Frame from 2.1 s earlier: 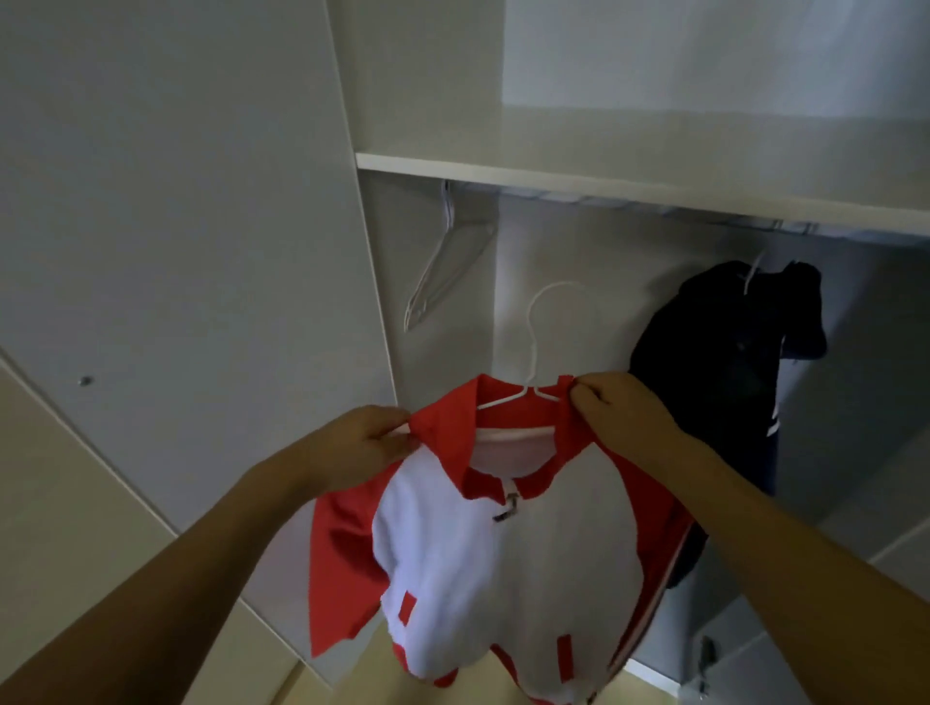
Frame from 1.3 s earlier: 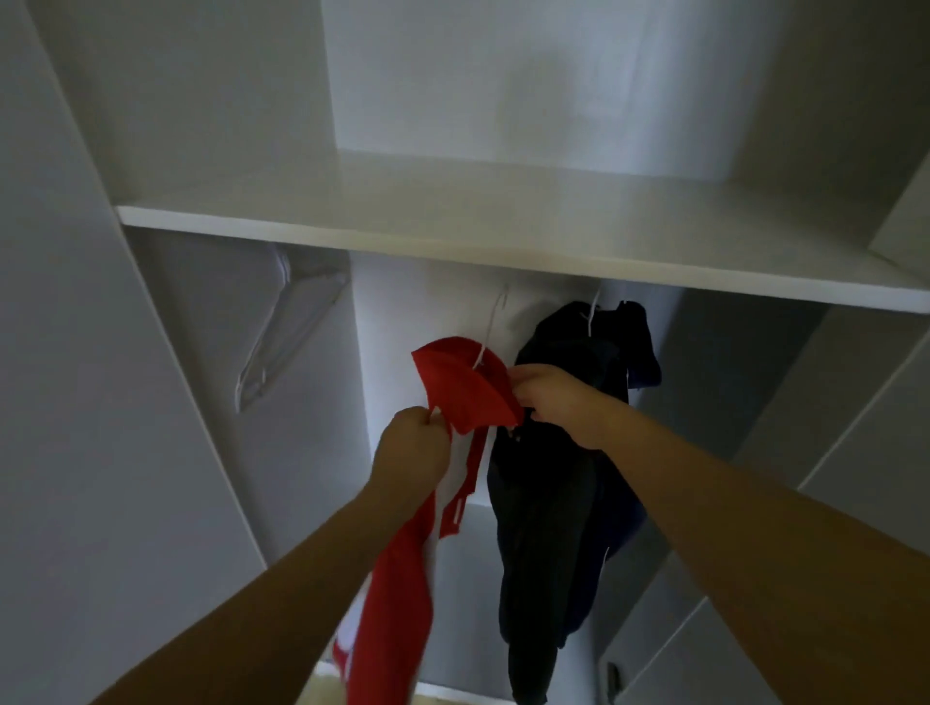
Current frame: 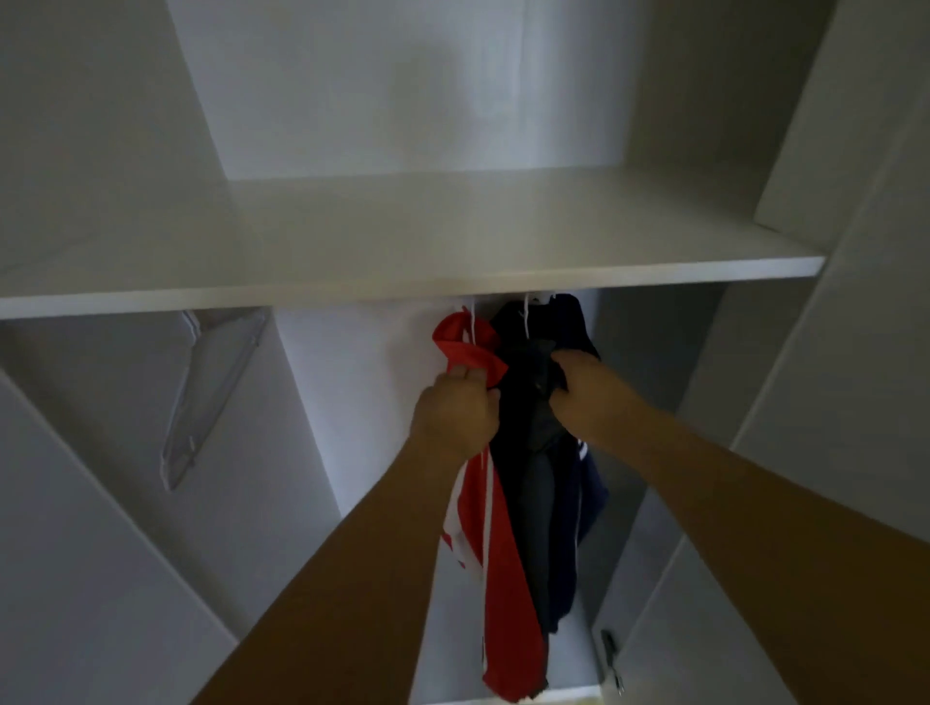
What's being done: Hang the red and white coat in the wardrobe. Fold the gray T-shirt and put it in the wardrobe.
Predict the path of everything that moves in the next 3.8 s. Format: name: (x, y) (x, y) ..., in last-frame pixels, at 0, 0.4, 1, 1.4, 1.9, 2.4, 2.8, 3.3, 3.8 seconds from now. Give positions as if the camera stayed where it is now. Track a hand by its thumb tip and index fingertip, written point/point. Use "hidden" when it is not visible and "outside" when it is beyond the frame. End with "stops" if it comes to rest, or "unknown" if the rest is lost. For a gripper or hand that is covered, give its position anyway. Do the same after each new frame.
red and white coat on a hanger: (487, 509) (472, 578) (472, 578) (472, 578) hidden hidden hidden hidden hidden
left hand: (490, 389)/(478, 376) (574, 450)/(568, 410) unknown
right hand: (560, 391)/(557, 374) (693, 535)/(700, 473) unknown

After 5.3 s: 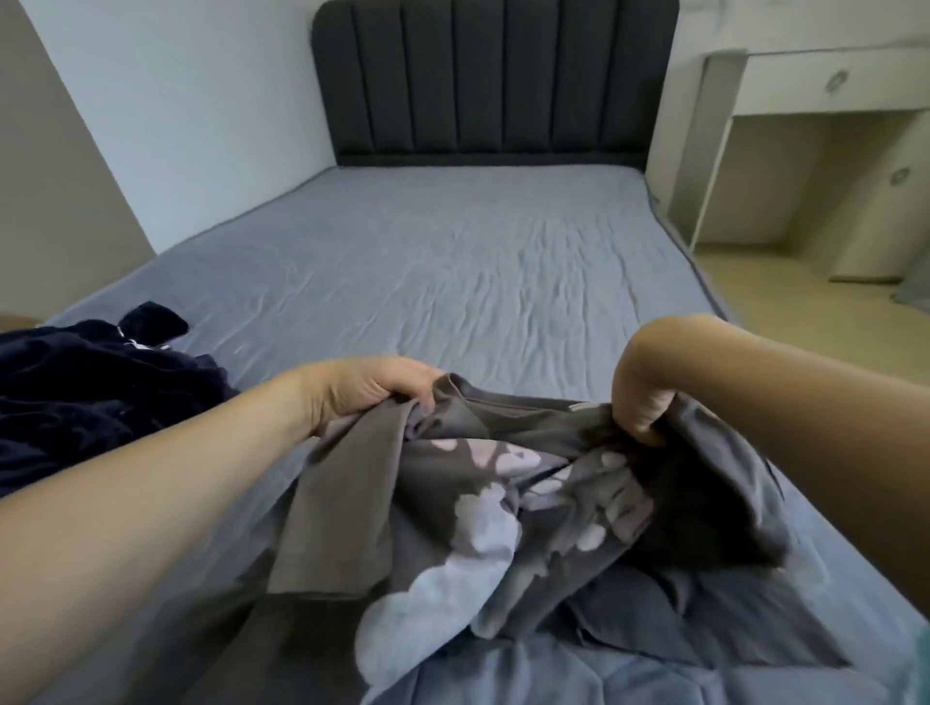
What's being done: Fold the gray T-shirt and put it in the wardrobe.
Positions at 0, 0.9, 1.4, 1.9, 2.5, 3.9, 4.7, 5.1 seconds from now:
gray printed T-shirt: (487, 531) (450, 395) (416, 417) (481, 421) (554, 504) (557, 523) (539, 522) (519, 535)
left hand: (428, 416)/(455, 426) (428, 373)/(417, 350) (475, 517)/(458, 480) (543, 489)/(526, 491) (535, 502)/(537, 506) (514, 654)/(538, 681) (377, 503)/(378, 517) (324, 504)/(323, 477)
right hand: (660, 438)/(674, 435) (490, 371)/(494, 347) (615, 374)/(645, 384) (701, 363)/(700, 365) (620, 426)/(617, 390) (859, 640)/outside (673, 552)/(742, 525) (823, 698)/outside

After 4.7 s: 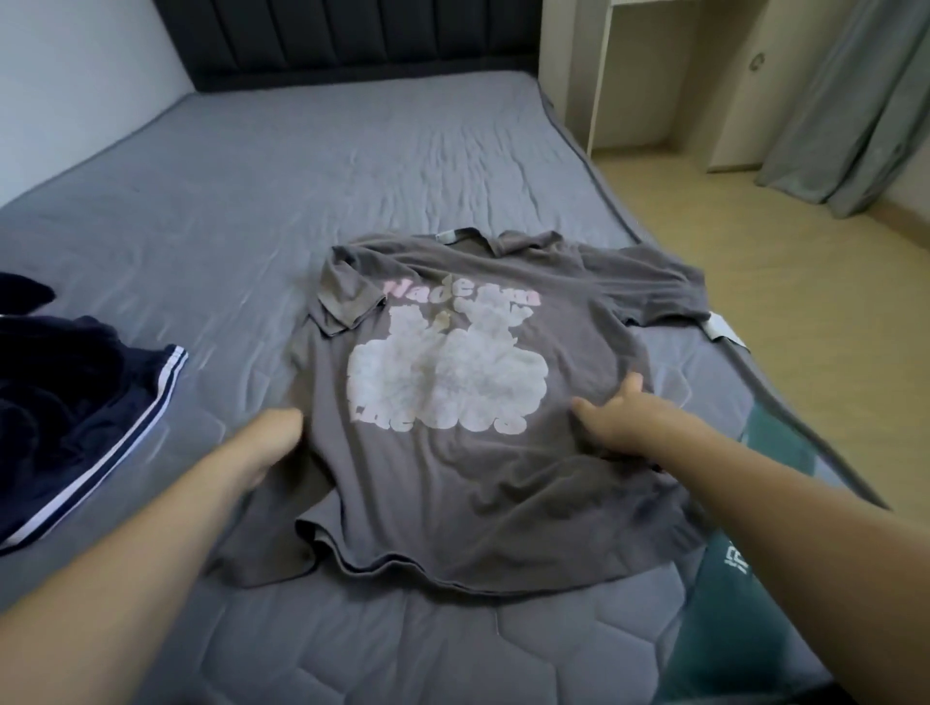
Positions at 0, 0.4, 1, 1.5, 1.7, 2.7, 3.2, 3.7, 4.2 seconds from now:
gray printed T-shirt: (465, 407) (444, 418) (447, 406) (464, 429) (455, 423) (455, 378) (462, 354) (463, 358) (445, 367)
left hand: (309, 420)/(314, 434) (253, 430)/(247, 408) (606, 564)/(594, 536) (524, 423)/(514, 400) (428, 405)/(411, 366) (356, 228)/(353, 222) (411, 169)/(403, 170) (426, 250)/(415, 234) (276, 260)/(257, 286)
right hand: (575, 401)/(629, 370) (683, 471)/(696, 479) (696, 504)/(689, 494) (574, 375)/(587, 357) (471, 371)/(482, 334) (507, 249)/(521, 244) (533, 203)/(537, 215) (523, 202)/(543, 211) (380, 232)/(392, 227)

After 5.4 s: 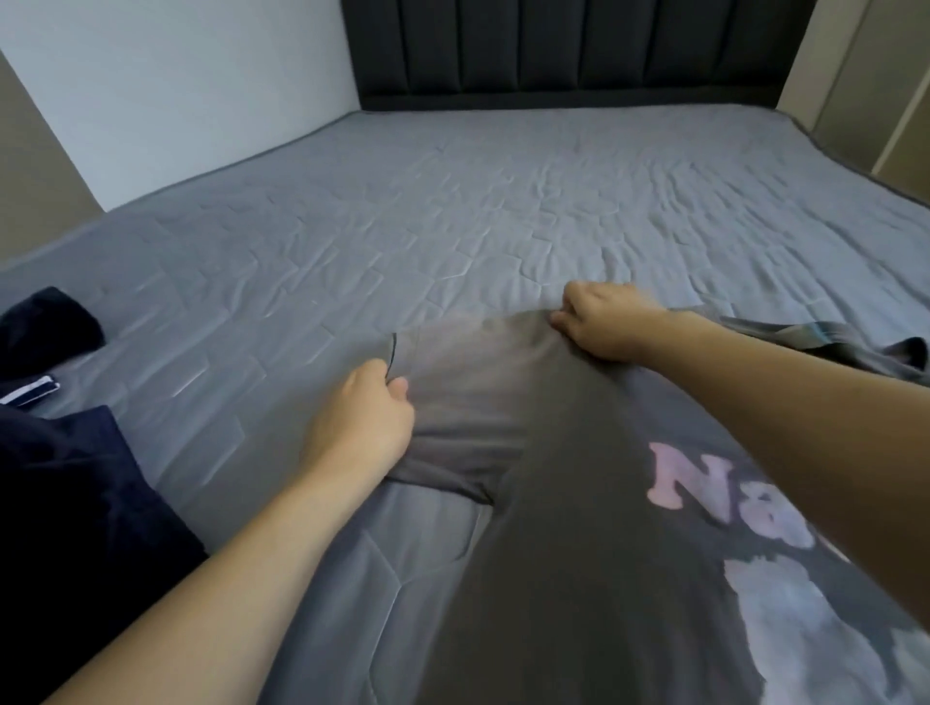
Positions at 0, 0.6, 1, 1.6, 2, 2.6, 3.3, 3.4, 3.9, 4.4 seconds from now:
gray printed T-shirt: (756, 618) (780, 655) (873, 666) (795, 640) (816, 690) (789, 605) (877, 635) (860, 638) (805, 634) (797, 645)
left hand: (395, 381)/(384, 399) (421, 325)/(420, 347) (733, 402)/(695, 444) (566, 331)/(558, 329) (622, 534)/(562, 448) (712, 339)/(663, 333) (678, 341)/(700, 336) (666, 399)/(680, 399) (644, 340)/(619, 320) (569, 344)/(591, 335)
right hand: (551, 311)/(576, 314) (670, 358)/(670, 324) (742, 279)/(724, 320) (701, 356)/(722, 375) (694, 381)/(681, 344) outside outside outside (883, 422)/(864, 371) (891, 424)/(875, 374)

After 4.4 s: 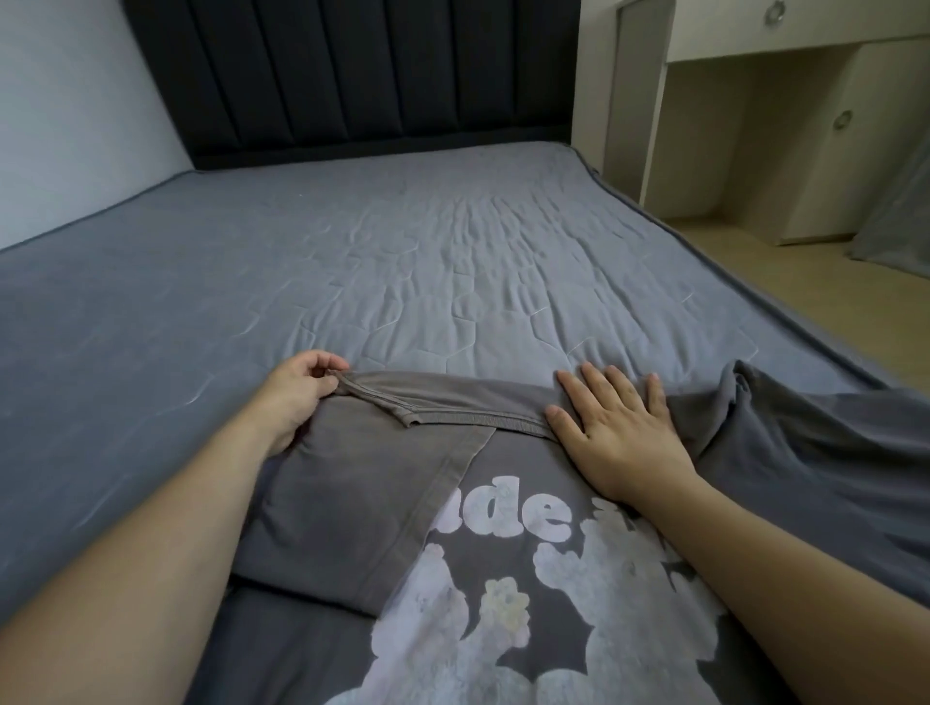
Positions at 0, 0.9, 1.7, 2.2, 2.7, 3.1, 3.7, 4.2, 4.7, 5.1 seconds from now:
gray printed T-shirt: (523, 611) (523, 613) (572, 631) (559, 629) (581, 662) outside outside outside outside hidden
left hand: (336, 384)/(347, 373) (464, 391)/(438, 361) (763, 465)/(765, 416) (767, 466)/(762, 424) (754, 461)/(748, 418) outside (694, 534)/(701, 579) (693, 464)/(644, 409) (758, 684)/(659, 567) unknown
right hand: (555, 406)/(562, 365) (577, 400)/(570, 363) (774, 396)/(771, 387) (763, 402)/(793, 416) outside outside (788, 365)/(760, 351) (735, 456)/(738, 405) (871, 646)/(873, 509) outside

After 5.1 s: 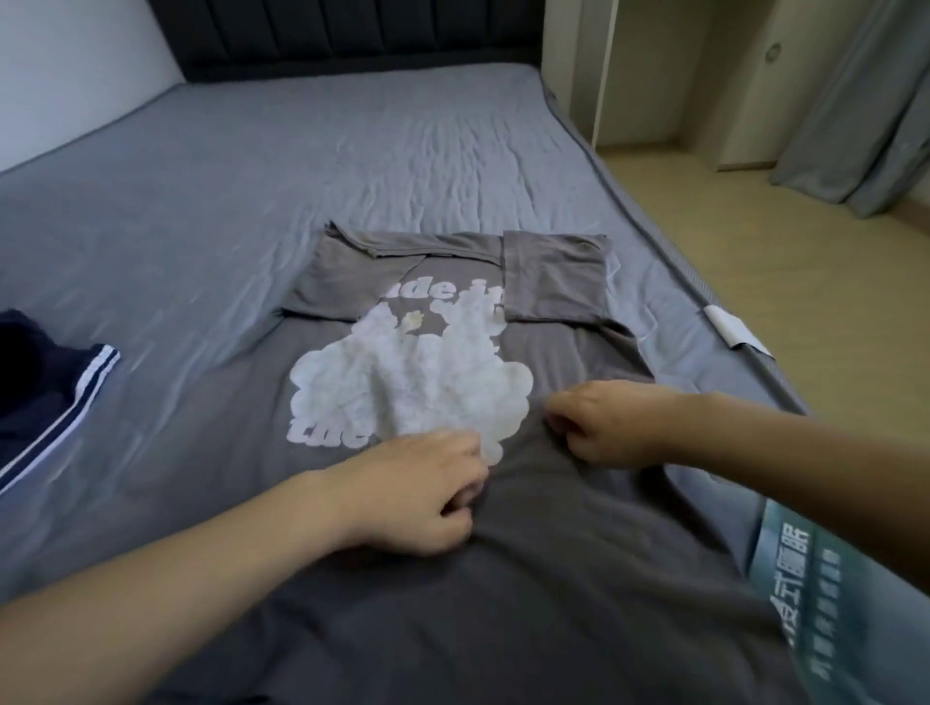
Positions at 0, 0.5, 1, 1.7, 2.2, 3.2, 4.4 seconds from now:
gray printed T-shirt: (429, 443) (405, 458) (416, 418) (437, 362) (459, 335) (474, 330) (458, 305)
left hand: (475, 515)/(464, 499) (392, 593)/(403, 563) (361, 428)/(378, 416) (236, 348)/(247, 345) (312, 226)/(289, 235) (334, 219)/(322, 211) (310, 302)/(274, 291)
right hand: (566, 434)/(567, 435) (482, 606)/(534, 586) (514, 480)/(517, 481) (618, 318)/(622, 324) (587, 260)/(584, 260) (602, 218)/(604, 234) (541, 298)/(568, 271)

